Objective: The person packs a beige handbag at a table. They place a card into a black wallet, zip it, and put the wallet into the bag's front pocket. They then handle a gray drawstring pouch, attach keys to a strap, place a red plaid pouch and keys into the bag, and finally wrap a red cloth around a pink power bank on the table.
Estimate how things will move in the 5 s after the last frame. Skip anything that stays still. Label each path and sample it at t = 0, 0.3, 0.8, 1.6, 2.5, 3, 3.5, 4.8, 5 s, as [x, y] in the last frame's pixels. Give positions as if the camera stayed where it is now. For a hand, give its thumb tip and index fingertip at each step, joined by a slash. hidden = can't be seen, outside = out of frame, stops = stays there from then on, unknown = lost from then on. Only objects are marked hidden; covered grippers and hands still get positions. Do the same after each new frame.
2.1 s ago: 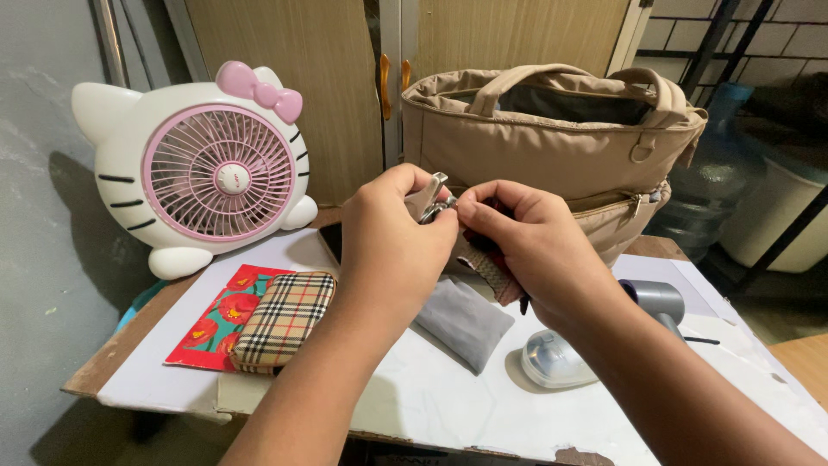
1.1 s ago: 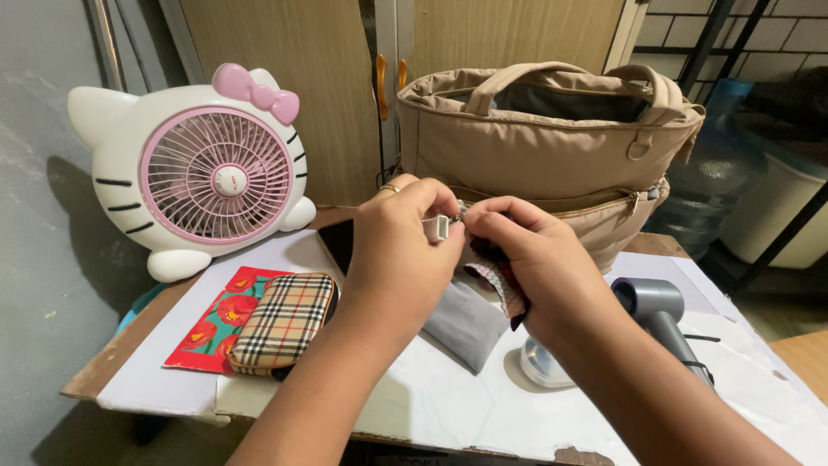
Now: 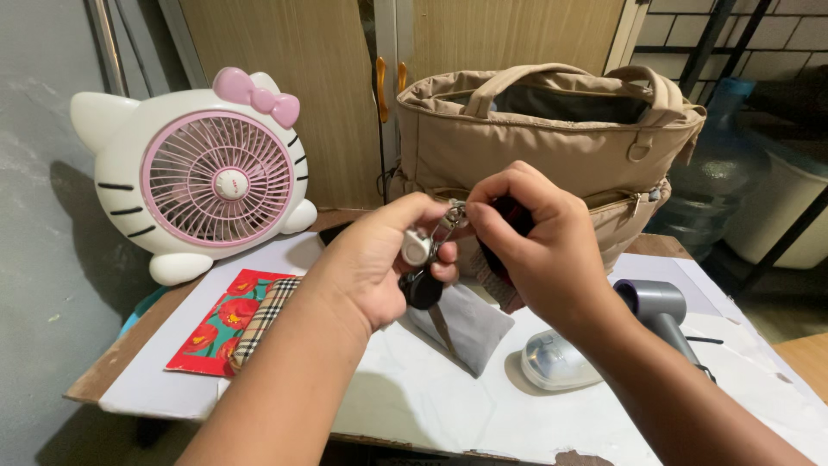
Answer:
keys with white keychain: [430, 256] [433, 256] [437, 255] [448, 249] [457, 242] [460, 240] [439, 232] [429, 238] [442, 234]
red plaid cloth: [498, 259] [500, 263] [497, 268] [490, 265] [500, 258] [505, 190] [517, 228] [500, 230] [502, 211]
left hand: [444, 205]/[444, 210] [447, 203]/[449, 208] [446, 202]/[451, 203] [449, 201]/[450, 191] [458, 188]/[465, 184] [460, 189]/[462, 187] [445, 176]/[456, 171] [428, 191]/[429, 194] [446, 184]/[449, 189]
right hand: [474, 212]/[477, 214] [470, 207]/[468, 206] [464, 219]/[461, 206] [463, 206]/[465, 200] [478, 202]/[479, 185] [507, 156]/[519, 141] [520, 202]/[504, 183] [478, 202]/[479, 197] [466, 207]/[473, 194]

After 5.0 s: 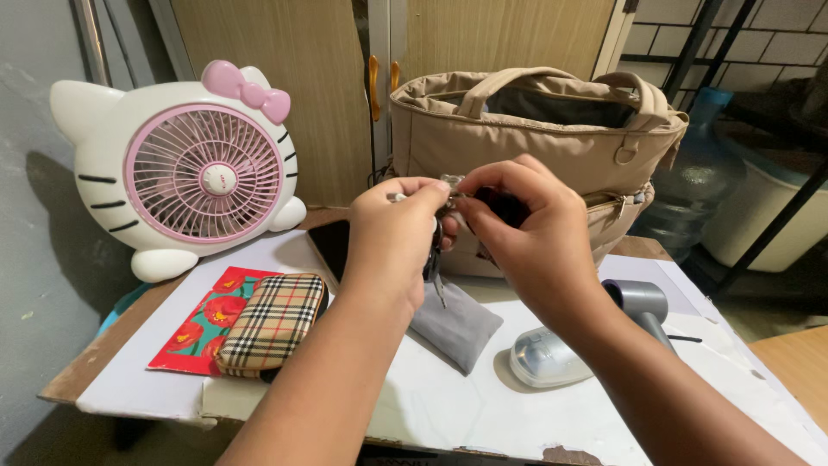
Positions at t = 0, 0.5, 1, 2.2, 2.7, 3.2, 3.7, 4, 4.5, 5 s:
keys with white keychain: [437, 233] [434, 250] [465, 240] [462, 230] [427, 257] [429, 251] [416, 237] [425, 228] [425, 214] [423, 226]
red plaid cloth: [498, 211] [499, 241] [505, 271] [515, 273] [480, 249] [480, 242] [458, 266] [492, 255] [493, 281] [485, 291]
left hand: [443, 183]/[445, 189] [461, 216]/[455, 212] [465, 239]/[470, 233] [481, 238]/[474, 229] [450, 202]/[443, 200] [431, 200]/[440, 203] [412, 218]/[416, 202] [405, 197]/[411, 172] [405, 175]/[408, 145] [397, 174]/[401, 158]
right hand: [462, 206]/[469, 193] [471, 213]/[474, 216] [484, 233]/[481, 246] [499, 222]/[494, 233] [484, 228]/[484, 213] [482, 230]/[471, 210] [453, 270]/[441, 249] [498, 241]/[493, 222] [491, 254]/[471, 253] [450, 247]/[441, 246]

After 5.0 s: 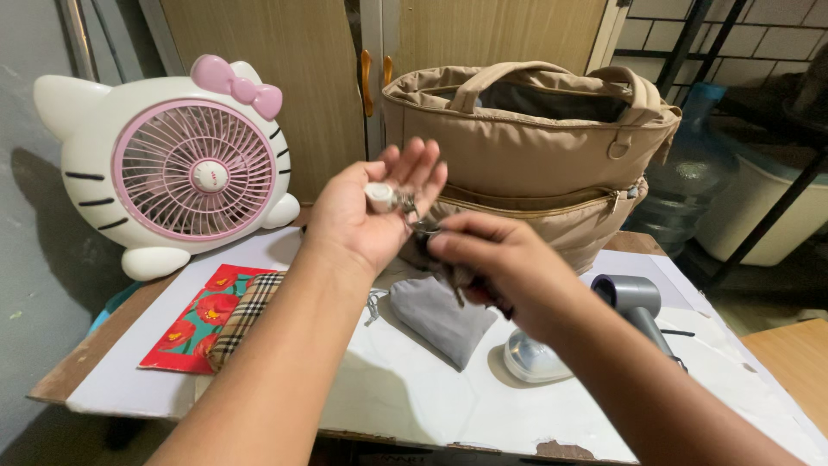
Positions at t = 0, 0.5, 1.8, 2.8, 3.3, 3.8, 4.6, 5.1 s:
keys with white keychain: [414, 220] [433, 242] [404, 238] [399, 210] [401, 202] [395, 215] [371, 197] [388, 211]
red plaid cloth: [476, 285] [464, 247] [458, 262] [439, 248] [452, 260] [423, 234] [459, 265] [506, 302]
left hand: [388, 167]/[392, 151] [427, 199]/[444, 206] [389, 227]/[381, 208] [386, 201]/[375, 176] [373, 184]/[365, 174] [388, 189]/[389, 190] [335, 181]/[332, 177] [349, 191]/[349, 189]
right hand: [441, 241]/[432, 241] [455, 203]/[448, 203] [469, 265]/[450, 247] [435, 248]/[422, 225] [450, 259]/[442, 239] [420, 233]/[414, 213] [475, 262]/[455, 243] [442, 242]/[430, 244]

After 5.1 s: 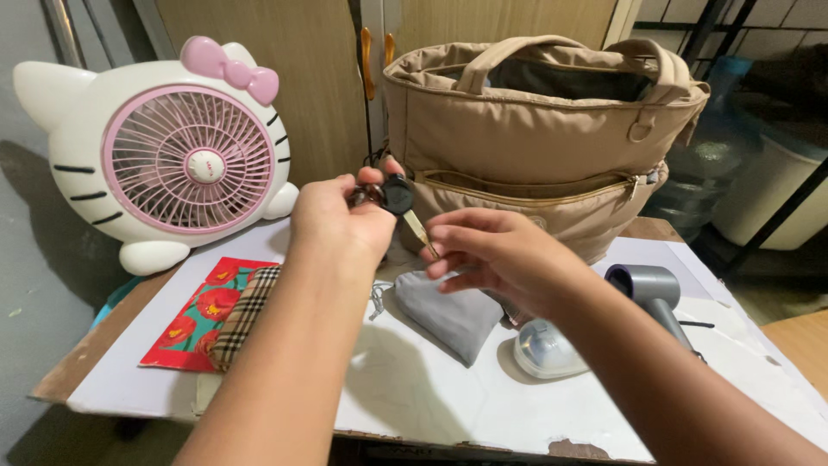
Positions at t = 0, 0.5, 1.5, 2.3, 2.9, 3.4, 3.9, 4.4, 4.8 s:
keys with white keychain: [393, 198] [460, 158] [507, 159] [495, 180] [495, 170] [529, 181] [534, 192] [538, 202] hidden
left hand: [351, 177]/[351, 175] [405, 175]/[407, 170] [499, 166]/[489, 147] [456, 241]/[471, 226] [458, 262]/[470, 250] [516, 217]/[492, 200] [531, 246]/[505, 204] [510, 262]/[505, 226] [479, 229]/[498, 210]
right hand: [451, 230]/[438, 233] [480, 177]/[472, 184] [524, 167]/[503, 166] [504, 172]/[502, 168] [505, 160]/[501, 157] [540, 180]/[528, 170] [574, 225]/[552, 213] [556, 188]/[544, 183] [555, 212]/[547, 211]

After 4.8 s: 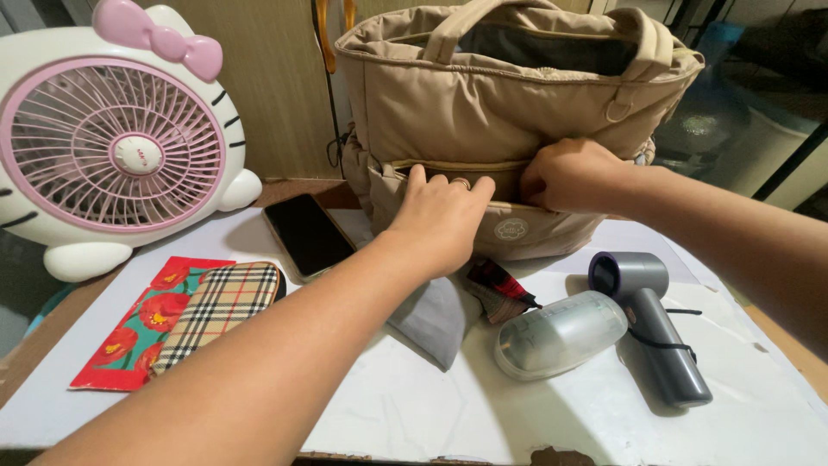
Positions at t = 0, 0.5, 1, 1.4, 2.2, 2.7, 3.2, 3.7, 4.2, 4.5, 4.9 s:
red plaid cloth: [499, 290] [499, 290] [499, 290] [499, 290] [492, 319] outside stops
gray drawstring pouch: [432, 320] [432, 320] [432, 320] [432, 320] [432, 320] [381, 328] [341, 304] [347, 286] [347, 272] [361, 277] [358, 265]
left hand: [455, 224]/[475, 202] [446, 201]/[455, 207] [437, 201]/[451, 199] [423, 168]/[430, 175] [333, 234]/[336, 237] [309, 258]/[317, 259] [339, 253]/[327, 256] [325, 235]/[328, 229] [322, 210]/[314, 212] [348, 242]/[356, 251] [344, 232]/[351, 243]
right hand: [537, 202]/[530, 201] [531, 191]/[527, 192] [521, 228]/[525, 210] [534, 207]/[537, 191] [499, 304]/[498, 295] [414, 351]/[411, 269] [401, 326]/[372, 238] [404, 324]/[392, 213] [404, 317]/[395, 210] [411, 318]/[390, 214] [409, 308]/[387, 207]

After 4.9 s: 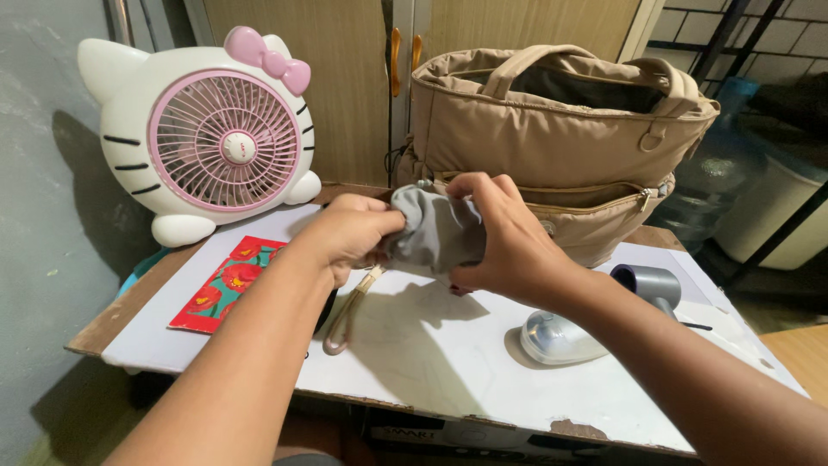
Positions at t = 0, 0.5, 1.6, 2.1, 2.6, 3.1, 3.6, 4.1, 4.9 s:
gray drawstring pouch: [436, 230] [432, 213] [549, 193] [549, 193] [428, 279] [450, 303] stops
pink power bank: hidden hidden [388, 206] [381, 214] [366, 195] [423, 208] [420, 197] stops
left hand: [408, 219]/[412, 229] [383, 213]/[391, 210] [346, 209]/[354, 205] [340, 225]/[349, 219] [327, 211]/[332, 210] [378, 204]/[382, 198] [368, 172]/[408, 193] [380, 162]/[400, 167] [406, 208]/[412, 197]
right hand: [459, 278]/[453, 196] [490, 203]/[477, 207] [596, 183]/[589, 183] [601, 191]/[578, 191] [466, 260]/[472, 243] [453, 202]/[442, 205] [471, 215]/[453, 187] [489, 208]/[468, 218] [443, 283]/[433, 267]

